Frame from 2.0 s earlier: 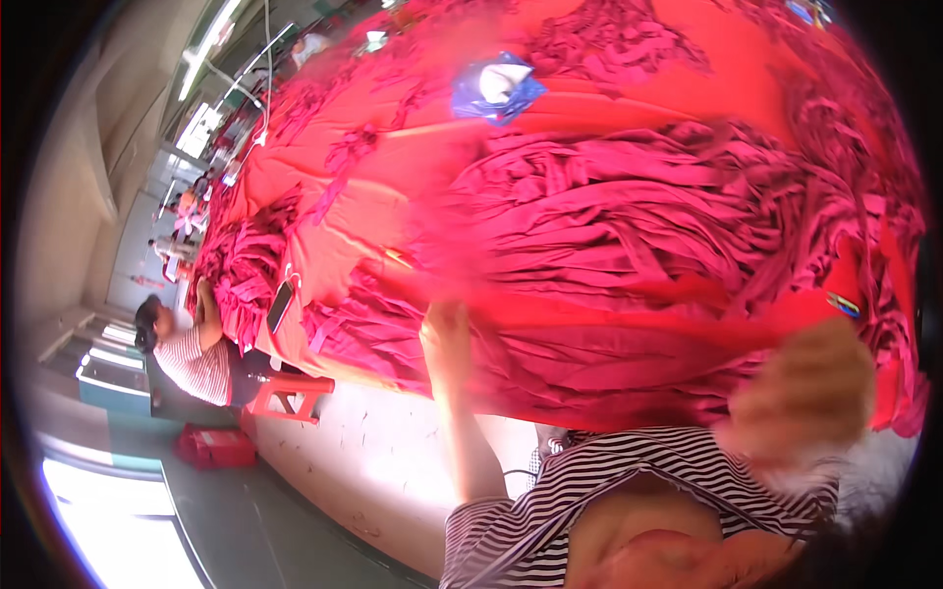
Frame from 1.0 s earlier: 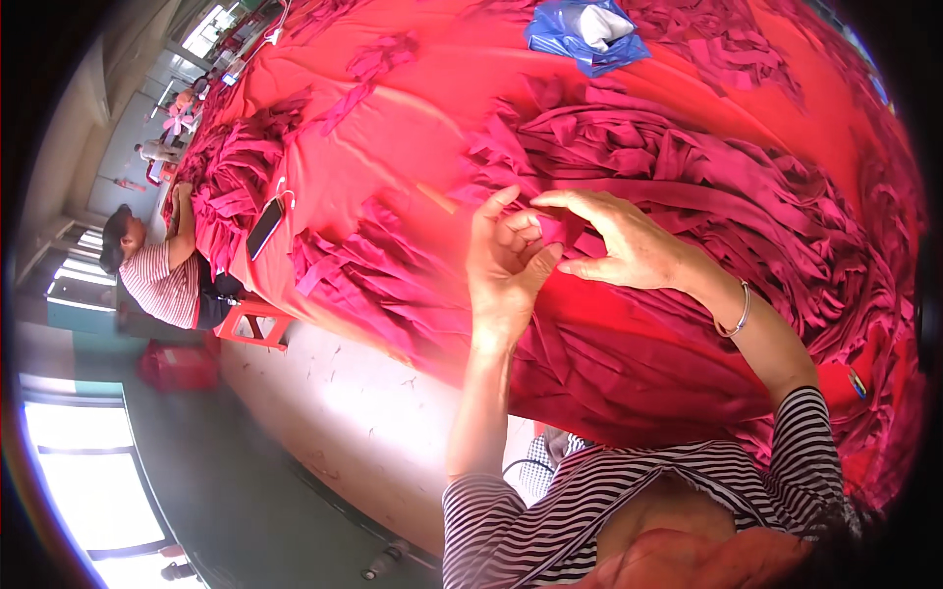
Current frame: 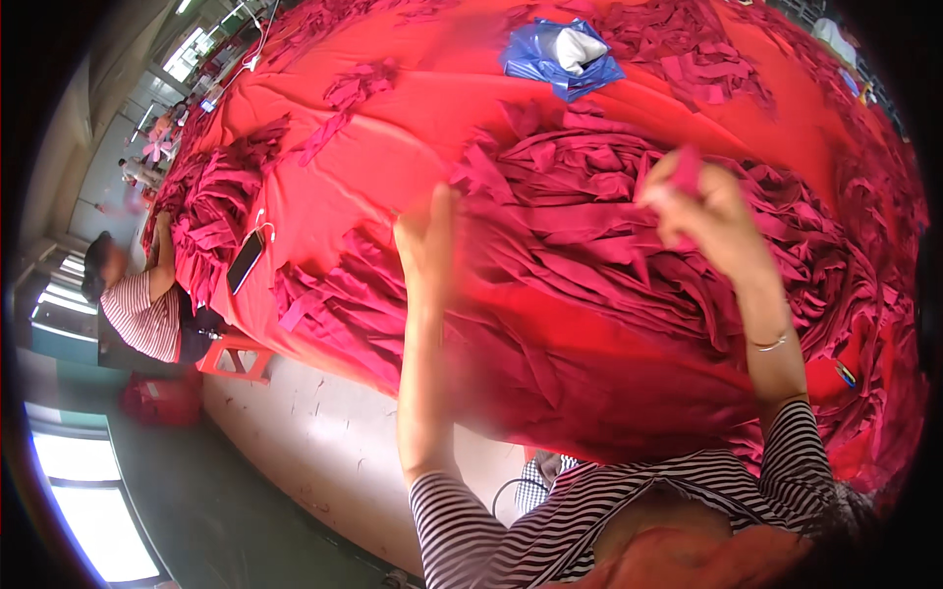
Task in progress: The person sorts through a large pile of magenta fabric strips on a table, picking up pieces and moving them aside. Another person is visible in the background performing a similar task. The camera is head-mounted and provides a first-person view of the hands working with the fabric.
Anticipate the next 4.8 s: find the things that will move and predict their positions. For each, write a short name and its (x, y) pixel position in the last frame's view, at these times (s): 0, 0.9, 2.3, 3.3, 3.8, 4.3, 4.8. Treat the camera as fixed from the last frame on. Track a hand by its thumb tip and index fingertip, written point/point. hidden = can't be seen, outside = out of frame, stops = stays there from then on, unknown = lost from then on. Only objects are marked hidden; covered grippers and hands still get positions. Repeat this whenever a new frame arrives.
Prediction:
bunch of magenta fabric strips: (682, 180) (632, 224) (538, 233) (665, 239) (638, 227) (706, 236) (649, 232)
left hand: (442, 189)/(455, 201) (596, 277)/(601, 251) (466, 224)/(467, 214) (469, 202)/(456, 199) (446, 182)/(449, 196) (455, 222)/(446, 221) (457, 244)/(454, 240)
right hand: (655, 194)/(651, 197) (633, 240)/(606, 223) (522, 263)/(530, 247) (672, 257)/(652, 273) (599, 243)/(602, 232) (693, 271)/(695, 236) (621, 245)/(612, 240)

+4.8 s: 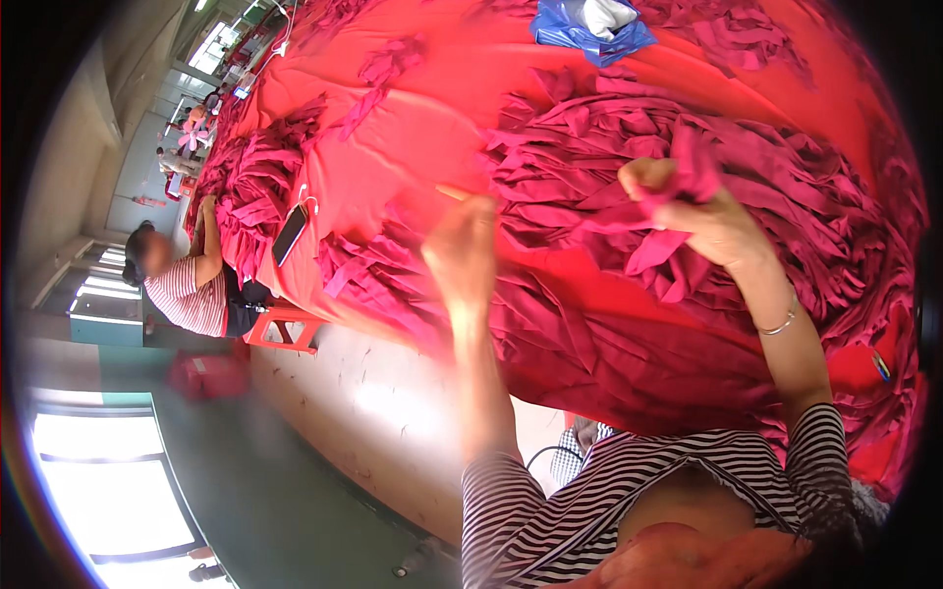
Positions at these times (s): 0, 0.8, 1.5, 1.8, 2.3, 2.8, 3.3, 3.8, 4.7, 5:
bunch of magenta fabric strips: (681, 191) (672, 234) (683, 241) (836, 401) (623, 235) (608, 254) (729, 317) (641, 244) (616, 232) (588, 265)
left hand: (495, 206)/(492, 202) (545, 261)/(525, 256) (642, 338)/(645, 328) (502, 220)/(491, 202) (592, 278)/(581, 266) (594, 255)/(585, 243) (500, 219)/(499, 213) (516, 240)/(511, 231) (512, 269)/(510, 259) (538, 284)/(536, 271)
right hand: (653, 204)/(645, 199) (642, 284)/(637, 246) (658, 254)/(648, 228) (899, 414)/(881, 430) (591, 234)/(601, 223) (596, 306)/(576, 253) (771, 307)/(749, 308) (625, 259)/(626, 210) (599, 249)/(597, 217) (595, 274)/(577, 232)

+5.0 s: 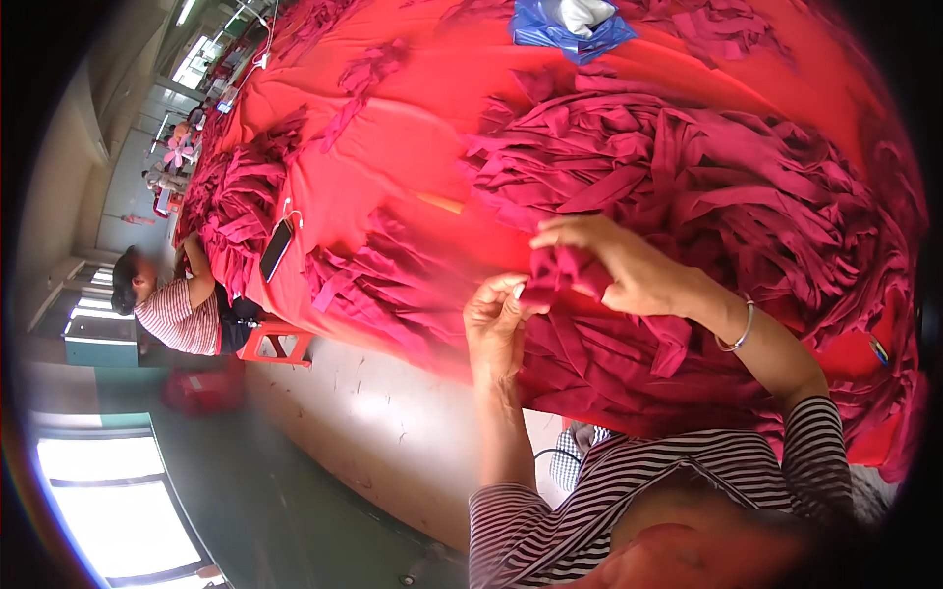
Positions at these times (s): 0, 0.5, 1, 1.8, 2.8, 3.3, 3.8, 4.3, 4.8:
bunch of magenta fabric strips: (572, 271) (633, 376) (640, 253) (856, 290) (629, 263) (630, 241) (648, 235) (629, 261) (650, 270)
left hand: (522, 291)/(520, 279) (547, 231)/(557, 216) (593, 309)/(609, 288) (544, 201)/(539, 194) (605, 231)/(618, 229) (577, 225)/(605, 217) (590, 264)/(581, 255) (602, 290)/(597, 283) (619, 274)/(611, 266)
right hand: (579, 279)/(559, 239) (655, 368)/(631, 350) (618, 265)/(611, 241) (900, 274)/(882, 243) (646, 274)/(612, 236) (631, 251)/(620, 218) (622, 241)/(621, 213) (613, 279)/(606, 245) (629, 298)/(619, 270)

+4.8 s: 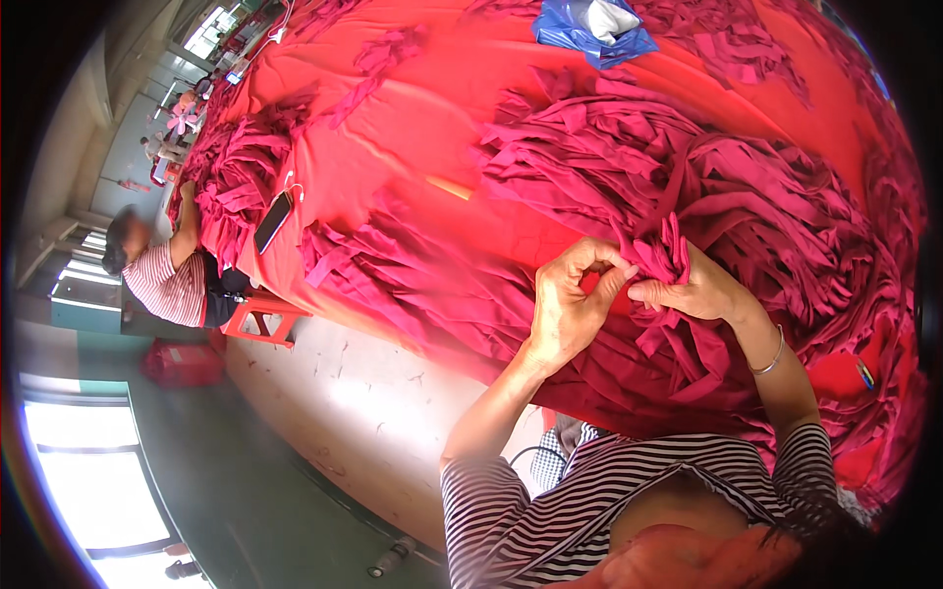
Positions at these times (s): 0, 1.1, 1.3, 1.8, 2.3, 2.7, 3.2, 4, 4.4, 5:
bunch of magenta fabric strips: (659, 268) (656, 243) (645, 244) (633, 245) (624, 250) (622, 252) (630, 249) (620, 258) stops
left hand: (628, 270)/(622, 261) (553, 225)/(564, 217) (596, 231)/(597, 221) (593, 229)/(594, 229) (556, 220)/(575, 218) (596, 234)/(587, 225) (557, 233)/(572, 229) (550, 232)/(569, 240) (605, 248)/(589, 234) (600, 244)/(590, 248)
right hand: (637, 294)/(627, 267) (630, 254)/(619, 216) (622, 261)/(615, 200) (614, 262)/(603, 222) (607, 269)/(598, 237) (610, 270)/(602, 252) (622, 248)/(610, 232) (611, 272)/(605, 264) (613, 258)/(601, 255) (607, 270)/(598, 256)

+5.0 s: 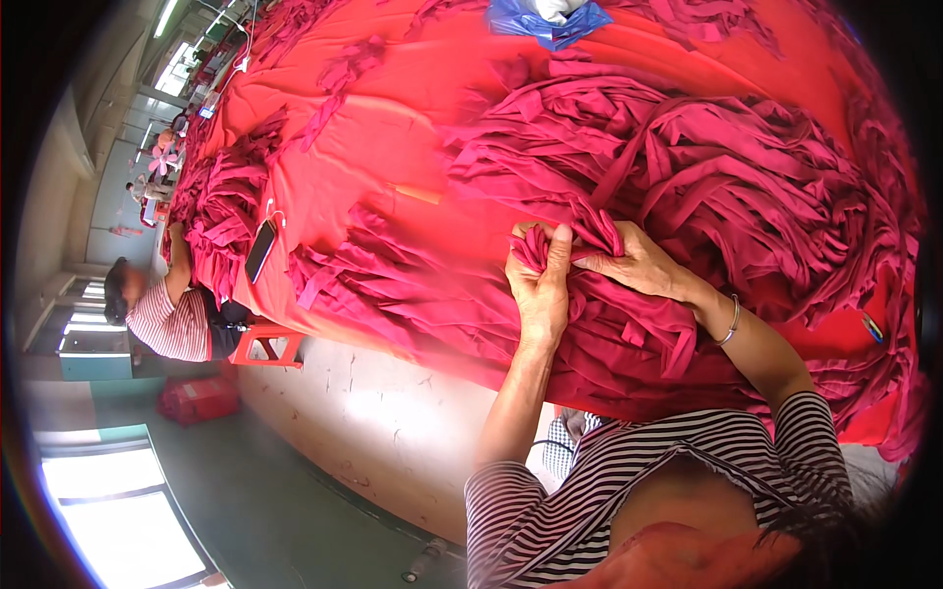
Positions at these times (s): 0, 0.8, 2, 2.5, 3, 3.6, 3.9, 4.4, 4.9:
bunch of magenta fabric strips: (586, 243) (582, 244) (568, 253) (745, 255) (803, 239) (635, 193) (730, 186) (608, 177) (768, 217)
left hand: (568, 232)/(559, 238) (549, 221)/(559, 222) (539, 233)/(545, 223) (554, 205)/(550, 173) (518, 98)/(512, 103) (621, 251)/(616, 205) (523, 172)/(519, 150) (569, 205)/(573, 194) (579, 135)/(569, 128)
right hand: (579, 258)/(569, 244) (580, 264)/(564, 237) (560, 295)/(551, 219) (741, 277)/(726, 254) (812, 192)/(802, 201) (620, 201)/(620, 182) (731, 154)/(711, 146) (592, 193)/(577, 148) (783, 227)/(735, 162)

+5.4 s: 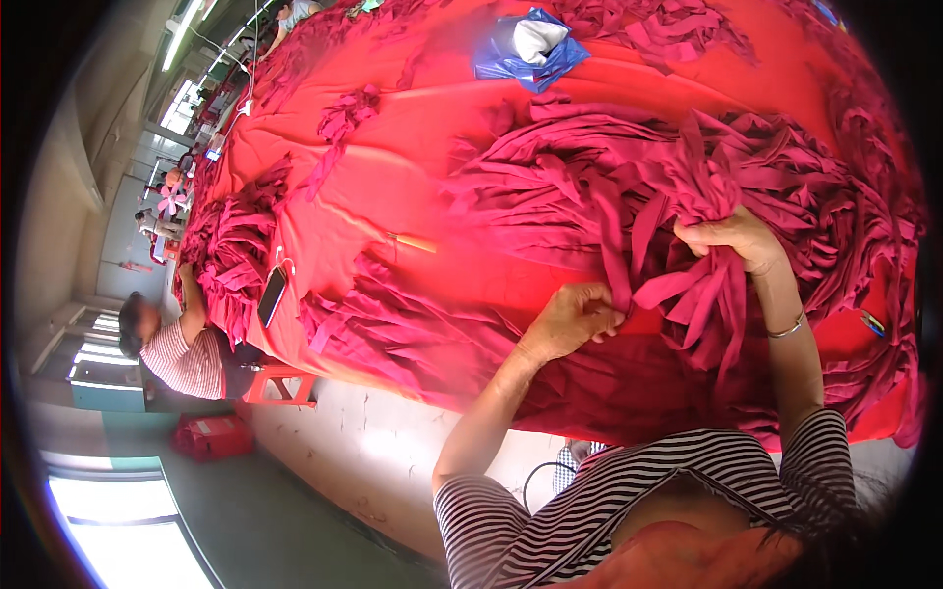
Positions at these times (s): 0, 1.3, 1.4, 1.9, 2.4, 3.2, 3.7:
bunch of magenta fabric strips: (707, 236) (677, 226) (673, 226) (647, 218) (605, 228) (594, 246) (583, 187)
left hand: (617, 312)/(614, 311) (566, 258)/(567, 247) (563, 253)/(554, 244) (565, 255)/(554, 257) (573, 266)/(570, 246) (528, 246)/(525, 231) (510, 186)/(514, 171)
right hand: (694, 237)/(683, 223) (656, 224)/(651, 223) (652, 228)/(645, 222) (622, 203)/(621, 202) (590, 245)/(579, 200) (594, 271)/(589, 227) (566, 201)/(561, 164)

